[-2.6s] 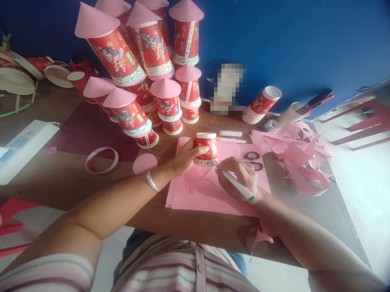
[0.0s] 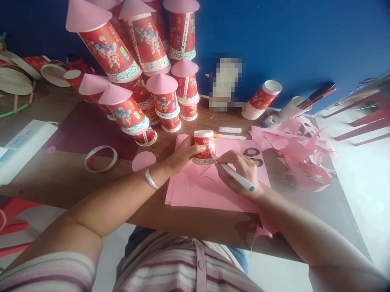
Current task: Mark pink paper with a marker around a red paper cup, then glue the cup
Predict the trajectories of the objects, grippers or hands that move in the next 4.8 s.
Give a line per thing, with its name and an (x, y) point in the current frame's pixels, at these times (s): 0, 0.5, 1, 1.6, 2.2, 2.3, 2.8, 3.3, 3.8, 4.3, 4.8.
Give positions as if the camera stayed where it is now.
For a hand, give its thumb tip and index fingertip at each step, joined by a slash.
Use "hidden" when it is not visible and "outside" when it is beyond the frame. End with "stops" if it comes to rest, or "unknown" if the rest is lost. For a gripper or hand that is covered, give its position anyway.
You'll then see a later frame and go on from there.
white marker with green end: (236, 176) (237, 176) (239, 180) (239, 180) (236, 179) (236, 179) (237, 179) (234, 185) (238, 183) (235, 180) (234, 181)
left hand: (210, 147)/(210, 146) (210, 148)/(210, 146) (209, 148)/(208, 145) (205, 145)/(209, 137) (206, 146)/(210, 140) (207, 145)/(210, 140) (207, 146)/(210, 141) (207, 142)/(209, 137) stops
right hand: (220, 160)/(218, 166) (221, 160)/(219, 165) (220, 163)/(219, 169) (221, 164)/(220, 169) (220, 163)/(217, 168) (220, 163)/(218, 169) (220, 163)/(219, 169) (213, 174)/(211, 178) (217, 169)/(216, 173) (217, 165)/(216, 171) (218, 165)/(215, 170)

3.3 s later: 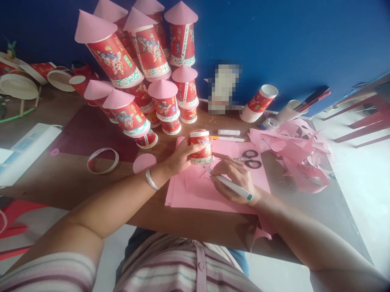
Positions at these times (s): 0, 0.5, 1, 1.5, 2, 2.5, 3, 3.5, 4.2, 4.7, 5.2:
right hand: (213, 175)/(210, 179) (216, 170)/(215, 174) (216, 166)/(215, 172) stops

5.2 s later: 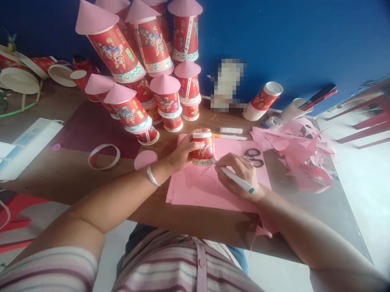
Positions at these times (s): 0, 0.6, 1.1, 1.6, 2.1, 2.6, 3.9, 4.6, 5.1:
white marker with green end: (236, 178) (234, 185) (231, 187) (237, 183) (235, 182) (233, 181) (237, 184) (235, 179) (235, 179)
right hand: (219, 164)/(218, 169) (215, 173)/(214, 178) (212, 176)/(210, 179) (218, 169)/(216, 173) (217, 167)/(215, 171) (217, 166)/(214, 170) (217, 168)/(217, 173) (219, 163)/(216, 168) (219, 163)/(217, 169)

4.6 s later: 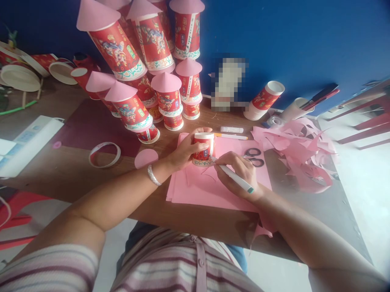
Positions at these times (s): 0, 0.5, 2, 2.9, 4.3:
white marker with green end: (235, 178) (236, 178) (234, 182) (234, 180) (232, 186)
right hand: (219, 162)/(217, 167) (220, 162)/(218, 168) (217, 167)/(213, 170) (217, 165)/(214, 170) (214, 172)/(212, 176)

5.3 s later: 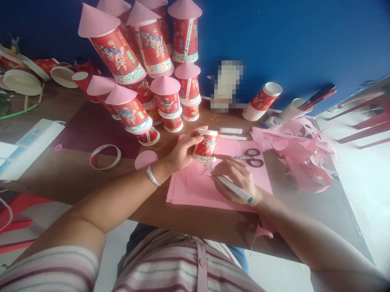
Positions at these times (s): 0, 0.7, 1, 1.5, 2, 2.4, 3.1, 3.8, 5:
left hand: (203, 136)/(209, 128) (206, 138)/(211, 128) (201, 134)/(207, 122) (203, 135)/(209, 123) (206, 138)/(210, 127) (206, 136)/(205, 138) (203, 137)/(207, 129) (205, 139)/(209, 132) (208, 141)/(210, 131)

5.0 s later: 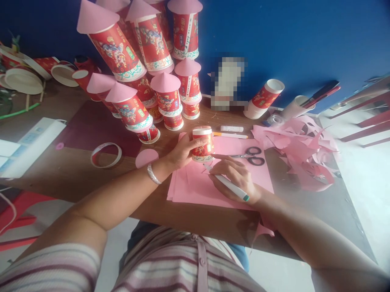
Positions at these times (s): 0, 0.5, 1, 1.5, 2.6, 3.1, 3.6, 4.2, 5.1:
short red paper cup: (202, 144) (205, 143) (206, 139) (205, 139) (207, 137) (209, 135) (207, 137) (205, 136) (204, 138)
white marker with green end: (230, 187) (232, 187) (231, 187) (232, 186) (244, 152) (241, 155) (237, 161) (247, 157) (247, 149)
left hand: (209, 139)/(211, 129) (208, 135)/(210, 130) (203, 131)/(208, 120) (206, 136)/(208, 134) (208, 143)/(211, 123) (207, 136)/(211, 127) (206, 137)/(211, 133) (205, 141)/(210, 138) (212, 145)/(208, 135)
right hand: (211, 174)/(210, 177) (212, 173)/(212, 178) (211, 174)/(211, 179) (212, 175)/(212, 178) (224, 149)/(226, 144) (220, 153)/(224, 148) (215, 153)/(224, 151) (231, 145)/(222, 143) (233, 143)/(235, 144)

